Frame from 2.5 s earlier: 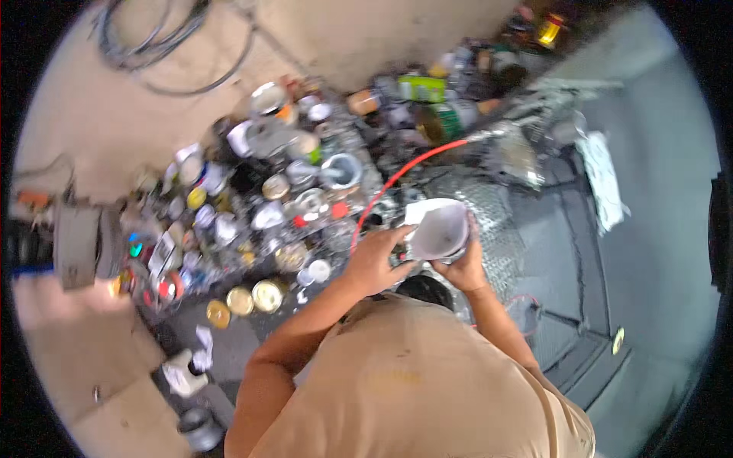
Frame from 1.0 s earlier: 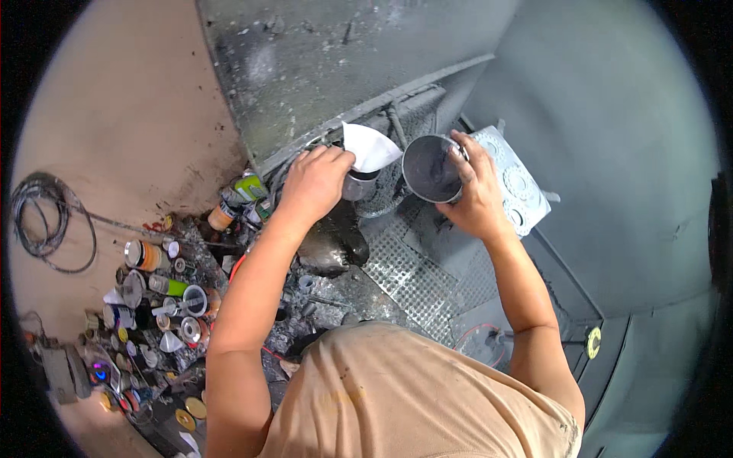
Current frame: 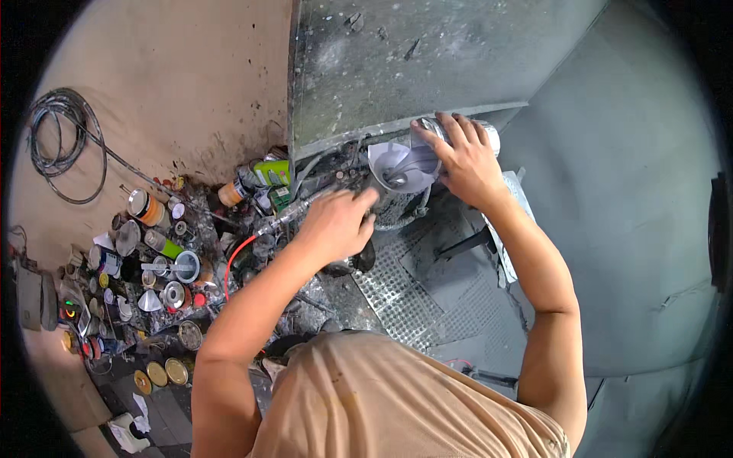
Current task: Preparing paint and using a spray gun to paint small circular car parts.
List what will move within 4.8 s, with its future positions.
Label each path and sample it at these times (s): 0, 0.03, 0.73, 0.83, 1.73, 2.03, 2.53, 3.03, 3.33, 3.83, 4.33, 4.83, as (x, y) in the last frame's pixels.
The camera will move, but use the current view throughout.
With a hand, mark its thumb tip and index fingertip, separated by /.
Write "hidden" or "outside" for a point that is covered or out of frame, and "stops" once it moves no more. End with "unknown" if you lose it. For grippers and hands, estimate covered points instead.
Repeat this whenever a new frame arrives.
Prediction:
gray paint mixing cup: (449, 140) (448, 139) (379, 217) (283, 266) (147, 314) stops
left hand: (367, 216)/(367, 202) (364, 226)/(363, 211) (257, 331)/(255, 313) (245, 340)/(228, 296) (160, 323)/(136, 303) (156, 322)/(133, 307) (188, 389)/(184, 379) (214, 367)/(214, 363) (232, 392)/(227, 385) (227, 398)/(222, 392) (174, 437)/(175, 437) (237, 453)/(235, 447)
right hand: (447, 158)/(417, 122) (449, 157)/(418, 122) (379, 237)/(440, 133) (287, 309)/(317, 196) (226, 383)/(219, 345) (250, 388)/(259, 359) (278, 306)/(304, 281) (281, 302)/(295, 275) (298, 349)/(300, 330) (292, 361)/(295, 343) (204, 399)/(204, 380) (224, 393)/(222, 375)

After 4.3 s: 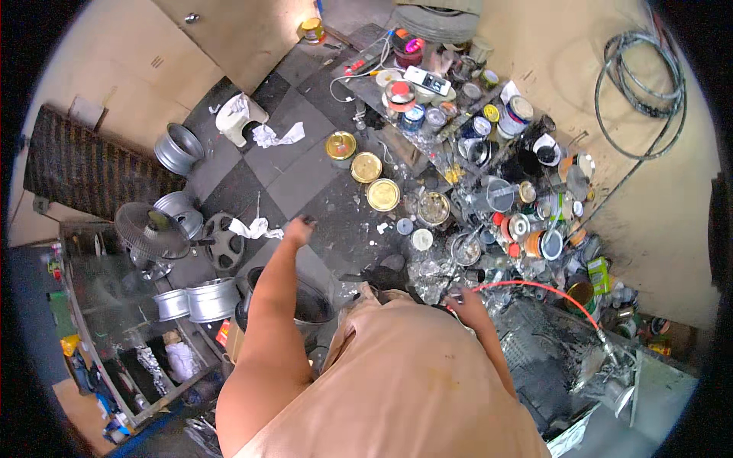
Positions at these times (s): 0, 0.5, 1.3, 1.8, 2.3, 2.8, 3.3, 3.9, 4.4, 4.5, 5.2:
green and white can with gold lid: (340, 147) (340, 147) (340, 147) (340, 147) (341, 150) (336, 148) (316, 174) (364, 231) (491, 370) (507, 382) (584, 440)
left hand: (316, 224)/(309, 219) (339, 308)/(338, 298) (320, 256)/(318, 244) (316, 181)/(317, 180) (344, 162)/(344, 162) (341, 153)/(341, 151) (319, 182)/(320, 179) (363, 249)/(362, 239) (493, 380)/(493, 374) (506, 399)/(508, 391) (586, 451)/(589, 443)
right hand: (446, 299)/(455, 285) (453, 312)/(463, 299) (409, 310)/(421, 303) (393, 300)/(399, 303) (395, 363)/(401, 369) (376, 370)/(378, 384) (375, 367)/(373, 374) (422, 354)/(421, 353) (471, 395)/(465, 385) (483, 405)/(477, 395) outside

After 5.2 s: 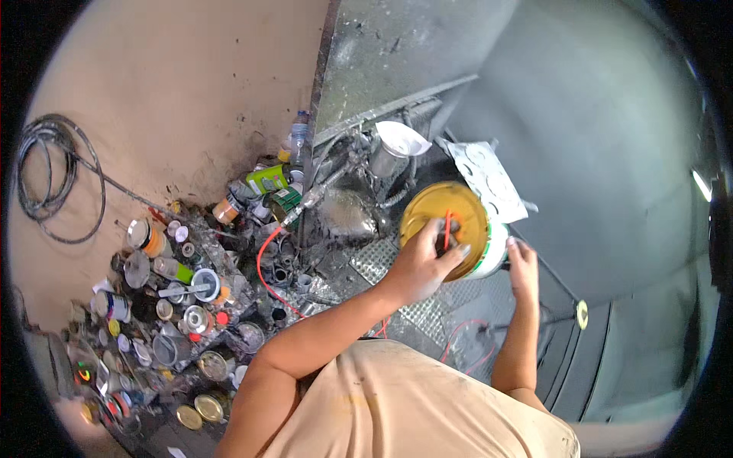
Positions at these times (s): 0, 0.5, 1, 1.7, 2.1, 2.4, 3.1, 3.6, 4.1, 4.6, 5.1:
green and white can with gold lid: (454, 232) (479, 122) (478, 104) (487, 94) (490, 95) (492, 101) (403, 268) (259, 381) (202, 416) (192, 418) (192, 418)
left hand: (465, 247)/(458, 229) (469, 118)/(462, 114) (458, 108)/(452, 103) (458, 104)/(457, 101) (459, 106)/(462, 102) (458, 108)/(458, 103) (428, 282)/(413, 274) (272, 370)/(269, 376) (209, 409)/(210, 419) (238, 392)/(231, 396) (325, 390)/(324, 388)
right hand: (509, 240)/(505, 244) (522, 114)/(523, 120) (518, 90)/(522, 92) (527, 76)/(532, 75) (528, 75)/(533, 74) (533, 92)/(540, 94) (434, 271)/(426, 276) (371, 324)/(375, 324) (375, 353)/(384, 351) (372, 355)/(375, 351) (403, 341)/(406, 341)

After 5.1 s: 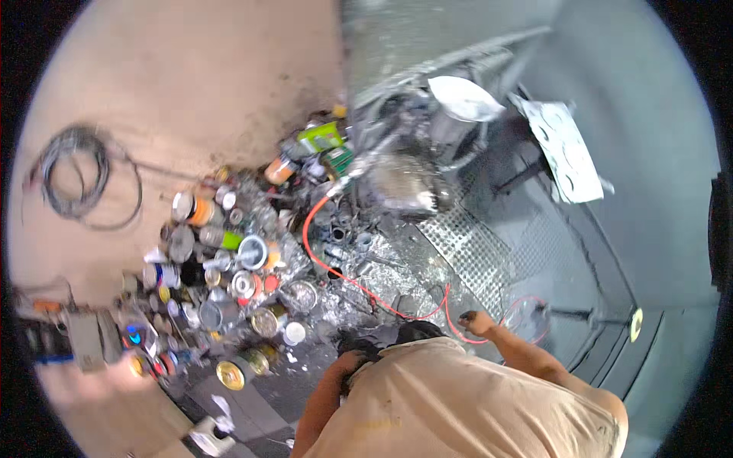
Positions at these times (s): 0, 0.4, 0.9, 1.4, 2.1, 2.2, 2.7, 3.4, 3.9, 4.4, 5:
white paper cone strainer: (464, 98) (464, 98) (464, 98) (515, 115) (611, 296) (596, 327) (598, 338) (635, 253) (623, 182) (616, 145) (601, 115)
metal spray gun with red hose: (412, 128) (412, 128) (416, 115) (465, 134) (557, 311) (542, 341) (552, 351) (602, 272) (602, 205) (597, 175) (579, 151)
left hand: (369, 359)/(370, 356) (331, 343)/(325, 338) (312, 394)/(311, 387) (295, 405)/(295, 401) (398, 308)/(402, 295) (481, 326)/(487, 317) (536, 331)/(528, 331) (564, 269)/(556, 259) (535, 243)/(525, 240) (539, 208)/(526, 202) (534, 210)/(523, 212)
right hand: (457, 322)/(460, 321) (446, 286)/(449, 284) (389, 119)/(422, 129) (447, 131)/(444, 131) (537, 307)/(541, 301) (524, 342)/(531, 332) (536, 351)/(536, 344) (589, 277)/(586, 272) (592, 214)/(592, 208) (589, 189)/(583, 179) (569, 160)/(563, 153)

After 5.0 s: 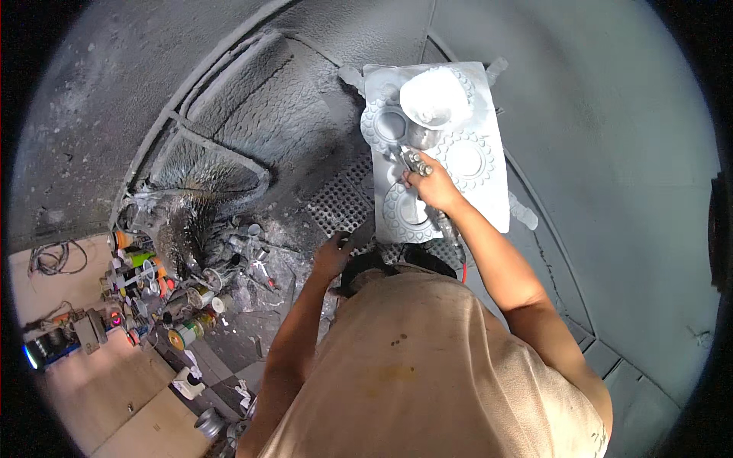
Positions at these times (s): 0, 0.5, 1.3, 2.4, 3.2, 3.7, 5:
white paper cone strainer: (434, 98) (476, 64) (528, 171) (562, 192) (567, 249) (552, 307) (567, 316)
metal spray gun with red hose: (417, 161) (447, 122) (479, 212) (507, 211) (498, 265) (482, 340) (500, 343)
rotating painting stand with four circular parts: (433, 152) (426, 155) (431, 149) (426, 138) (451, 155) (456, 173) (452, 170)
left hand: (351, 241)/(346, 237) (350, 246)/(348, 245) (326, 220)/(329, 222) (330, 248)/(331, 251) (369, 266)/(372, 257) (349, 244)/(349, 236) (347, 235)/(344, 231)
right hand: (405, 174)/(401, 159) (435, 135)/(432, 120) (467, 221)/(469, 204) (492, 214)/(502, 200) (481, 271)/(495, 248) (468, 350)/(474, 324) (487, 352)/(495, 329)

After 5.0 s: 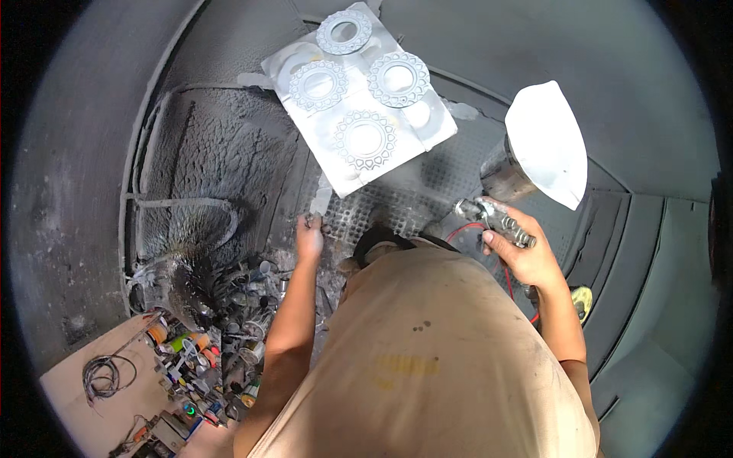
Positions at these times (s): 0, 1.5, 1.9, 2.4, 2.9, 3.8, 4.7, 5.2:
white paper cone strainer: (547, 143) (560, 130) (593, 160) (580, 150) (581, 124) (619, 135) (557, 117) (516, 83)
metal spray gun with red hose: (496, 218) (490, 203) (521, 213) (517, 210) (506, 181) (539, 182) (496, 203) (460, 174)
left hand: (318, 213)/(316, 213) (328, 221)/(322, 215) (329, 219)/(324, 214) (328, 221)/(325, 217) (334, 221)/(327, 213) (272, 204)/(274, 208) (294, 208)/(298, 208) (334, 209)/(354, 213)
right hand: (486, 235)/(480, 207) (477, 224)/(475, 189) (508, 236)/(510, 208) (505, 226)/(506, 197) (494, 197)/(493, 178) (524, 198)/(525, 188) (486, 225)/(481, 191) (450, 194)/(445, 165)

